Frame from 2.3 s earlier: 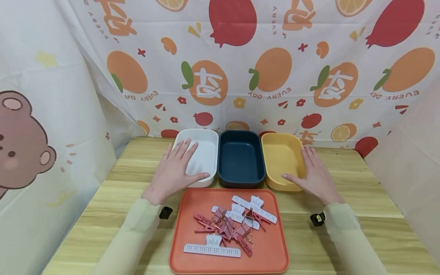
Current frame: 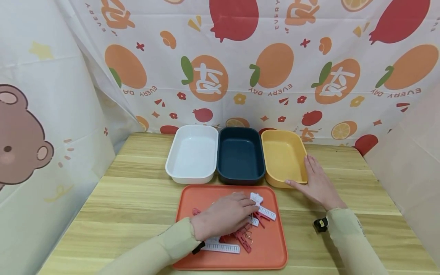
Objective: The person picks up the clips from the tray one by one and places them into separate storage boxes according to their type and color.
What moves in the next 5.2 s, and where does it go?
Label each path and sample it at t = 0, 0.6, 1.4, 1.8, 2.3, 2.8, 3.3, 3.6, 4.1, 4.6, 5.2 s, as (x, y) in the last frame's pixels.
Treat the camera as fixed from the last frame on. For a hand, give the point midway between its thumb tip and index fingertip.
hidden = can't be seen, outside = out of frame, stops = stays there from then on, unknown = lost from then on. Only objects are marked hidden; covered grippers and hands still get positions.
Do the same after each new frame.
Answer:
pink binder clip: hidden hidden (246, 210) (248, 207) (247, 202) (240, 192) (234, 188) (230, 186) (226, 181) (219, 172) (202, 155)
left hand: (244, 217) (238, 215) (232, 209) (237, 208) (235, 203) (228, 194) (222, 190) (218, 188) (215, 184) (208, 174) (192, 157)

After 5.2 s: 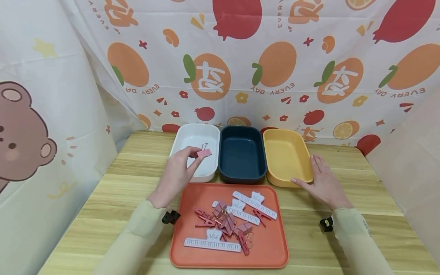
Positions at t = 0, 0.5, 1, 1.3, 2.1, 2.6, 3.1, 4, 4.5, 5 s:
pink binder clip: (204, 154) (196, 145) (195, 144) (195, 145) (196, 140) (196, 143) (193, 147) stops
left hand: (194, 155) (183, 146) (181, 142) (180, 143) (181, 137) (181, 139) (181, 133) (192, 132) (197, 137) (204, 145)

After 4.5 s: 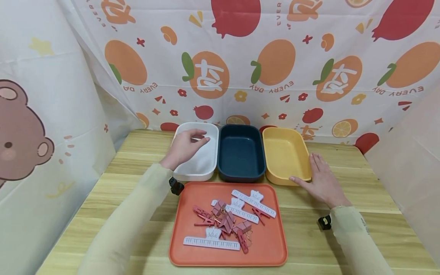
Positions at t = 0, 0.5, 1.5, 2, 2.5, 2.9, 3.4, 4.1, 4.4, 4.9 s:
bunch of pink binder clips: (226, 222) (226, 222) (226, 222) (226, 222) (226, 222) (226, 222) (228, 221) (230, 214) (230, 209) (232, 204)
left hand: (196, 136) (202, 144) (217, 174) (221, 191) (224, 213) (219, 221) (217, 223) (220, 215) (220, 211) (222, 203)

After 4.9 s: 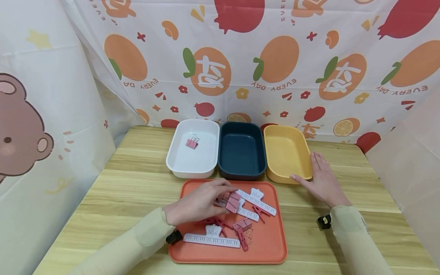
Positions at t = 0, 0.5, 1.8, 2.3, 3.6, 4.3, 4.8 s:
bunch of pink binder clips: (233, 202) (231, 201) (224, 187) (221, 183) (214, 173) (205, 156) (201, 148)
left hand: (222, 202) (220, 200) (212, 188) (209, 183) (201, 174) (192, 157) (188, 149)

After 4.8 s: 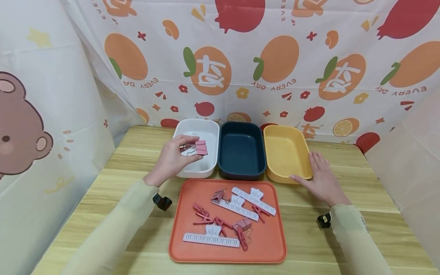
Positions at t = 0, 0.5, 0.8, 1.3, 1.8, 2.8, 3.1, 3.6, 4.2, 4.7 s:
bunch of pink binder clips: (201, 147) (196, 143) (196, 140) (196, 137) (199, 137) (204, 150) stops
left hand: (188, 148) (184, 143) (183, 139) (182, 137) (186, 137) (190, 135) (192, 134) (196, 135) (199, 139) (204, 144)

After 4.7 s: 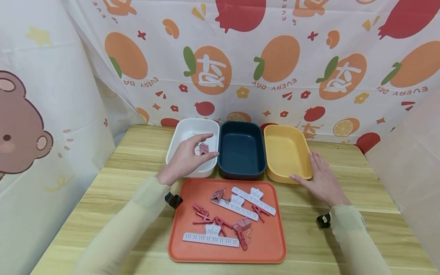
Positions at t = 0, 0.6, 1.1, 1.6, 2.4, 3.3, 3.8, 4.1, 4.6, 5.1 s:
left hand: (204, 144) (208, 157) (210, 167) (209, 180) (210, 193) (212, 197) (211, 196) (211, 195) (209, 194) (208, 193)

